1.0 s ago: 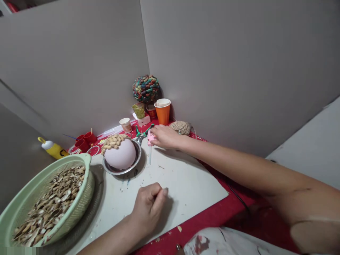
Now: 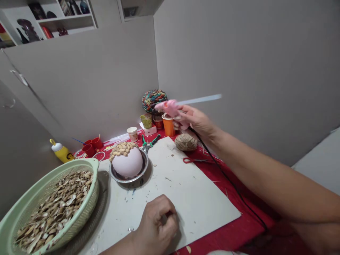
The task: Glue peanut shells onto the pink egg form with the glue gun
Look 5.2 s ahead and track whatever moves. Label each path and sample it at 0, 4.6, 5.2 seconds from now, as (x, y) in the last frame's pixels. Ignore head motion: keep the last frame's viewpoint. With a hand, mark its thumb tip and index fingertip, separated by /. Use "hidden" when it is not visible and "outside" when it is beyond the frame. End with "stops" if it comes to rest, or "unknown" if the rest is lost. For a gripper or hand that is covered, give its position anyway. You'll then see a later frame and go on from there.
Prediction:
pink hot glue gun: (173, 110) (143, 125) (135, 137)
left hand: (169, 218)/(173, 224) (82, 180)/(83, 181) (116, 164)/(116, 162)
right hand: (170, 121)/(168, 116) (131, 136)/(137, 139) (125, 154)/(131, 155)

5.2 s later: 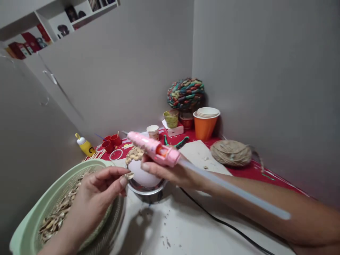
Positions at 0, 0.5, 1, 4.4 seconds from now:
pink hot glue gun: (154, 149) (162, 141) (156, 147) (156, 153)
peanut shell: (129, 175) (136, 169) (135, 165) (134, 180)
left hand: (128, 179)/(128, 173) (141, 173)/(135, 164) (142, 170)/(136, 158) (139, 182)/(134, 179)
right hand: (140, 168)/(148, 168) (145, 158)/(154, 164) (140, 170)/(149, 181) (145, 162)/(154, 165)

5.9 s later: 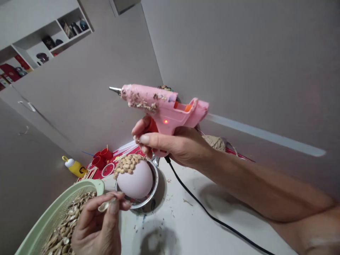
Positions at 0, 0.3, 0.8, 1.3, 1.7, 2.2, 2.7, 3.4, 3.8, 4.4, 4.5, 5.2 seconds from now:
pink hot glue gun: (164, 111) (169, 106) (160, 117) (141, 147) (127, 173) (129, 173) (122, 160) (161, 158) (174, 163) (174, 180) (175, 187) (167, 173)
peanut shell: (105, 205) (138, 206) (154, 224) (135, 213) (128, 212) (131, 210) (141, 205) (180, 233) (177, 229) (138, 196) (137, 194) (130, 187)
left hand: (115, 199)/(110, 198) (142, 203)/(140, 199) (159, 231)/(159, 226) (140, 219)/(146, 210) (127, 213)/(139, 216) (130, 209)/(133, 201) (141, 208)/(143, 199) (176, 228)/(179, 223) (174, 226)/(177, 223) (138, 198)/(137, 188) (135, 195)/(134, 186) (129, 187)/(127, 183)
right hand: (137, 139)/(134, 134) (144, 134)/(140, 128) (138, 143)/(135, 140) (123, 180)/(115, 173) (122, 211)/(106, 195) (125, 201)/(135, 200) (114, 190)/(105, 179) (147, 174)/(161, 185) (163, 172)/(167, 185) (164, 194)/(174, 192) (164, 202)/(176, 199) (154, 177)/(160, 193)

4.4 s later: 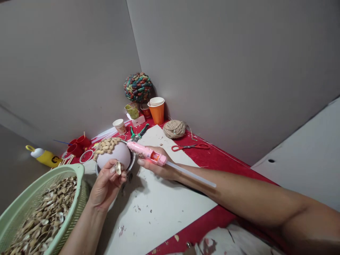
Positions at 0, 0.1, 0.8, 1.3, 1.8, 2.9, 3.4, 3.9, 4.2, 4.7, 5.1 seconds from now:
pink hot glue gun: (147, 153) (148, 158) (142, 147) (146, 179) (146, 185) (145, 183) (145, 182) (144, 182) (144, 183) stops
peanut shell: (118, 169) (117, 167) (111, 164) (114, 174) (113, 173) (113, 174) (115, 177) (115, 177) (114, 176) (113, 175) (112, 174)
left hand: (118, 169)/(117, 164) (116, 168)/(115, 162) (110, 164)/(108, 162) (113, 172)/(110, 170) (113, 174)/(110, 171) (114, 175)/(110, 171) (114, 177)/(109, 172) (112, 177)/(108, 171) (112, 177)/(107, 171) (111, 175)/(106, 169) (110, 175)/(104, 168)
right hand: (139, 163)/(147, 162) (139, 169)/(148, 166) (131, 150)/(137, 165) (137, 190)/(149, 184) (136, 193)/(148, 189) (135, 192)/(148, 187) (136, 191)/(148, 187) (135, 192)/(147, 187) (135, 193)/(148, 187) (135, 193)/(147, 188) (135, 196)/(148, 189)

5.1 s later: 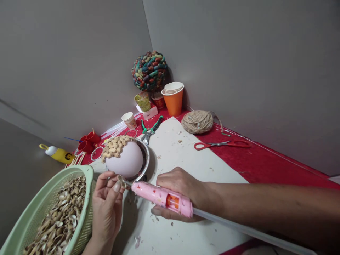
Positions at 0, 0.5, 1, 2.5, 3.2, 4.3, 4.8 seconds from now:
pink hot glue gun: (162, 198) (161, 200) (162, 200) (161, 200) (160, 200) (161, 200) (161, 152)
peanut shell: (121, 181) (119, 180) (119, 179) (121, 180) (117, 180) (113, 178) (79, 196)
left hand: (119, 182)/(112, 173) (117, 181)/(110, 173) (117, 181)/(111, 173) (119, 181)/(111, 172) (116, 181)/(109, 171) (111, 178)/(109, 169) (67, 203)/(72, 181)
right hand: (151, 214)/(167, 201) (152, 215)/(167, 201) (153, 215)/(167, 201) (151, 216)/(168, 201) (151, 213)/(165, 199) (151, 212)/(166, 199) (164, 159)/(169, 155)

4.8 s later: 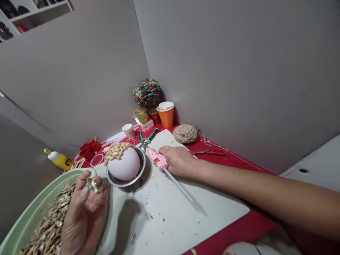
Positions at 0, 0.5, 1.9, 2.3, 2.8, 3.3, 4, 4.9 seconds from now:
pink hot glue gun: (157, 159) (167, 161) (169, 163) stops
peanut shell: (93, 184) (63, 195) (103, 180) (110, 179) (110, 178) (114, 175) (118, 164) (124, 162)
left hand: (87, 186)/(87, 174) (58, 193)/(55, 180) (99, 179)/(94, 173) (106, 177)/(101, 172) (106, 176)/(100, 172) (112, 175)/(103, 171) (122, 166)/(116, 166) (125, 163)/(123, 166)
right hand: (159, 163)/(163, 160) (158, 159)/(159, 153) (128, 161)/(118, 147) (127, 165)/(117, 147) (116, 150)/(116, 149) (111, 150)/(113, 149) (111, 151)/(117, 152) (113, 150)/(119, 151)

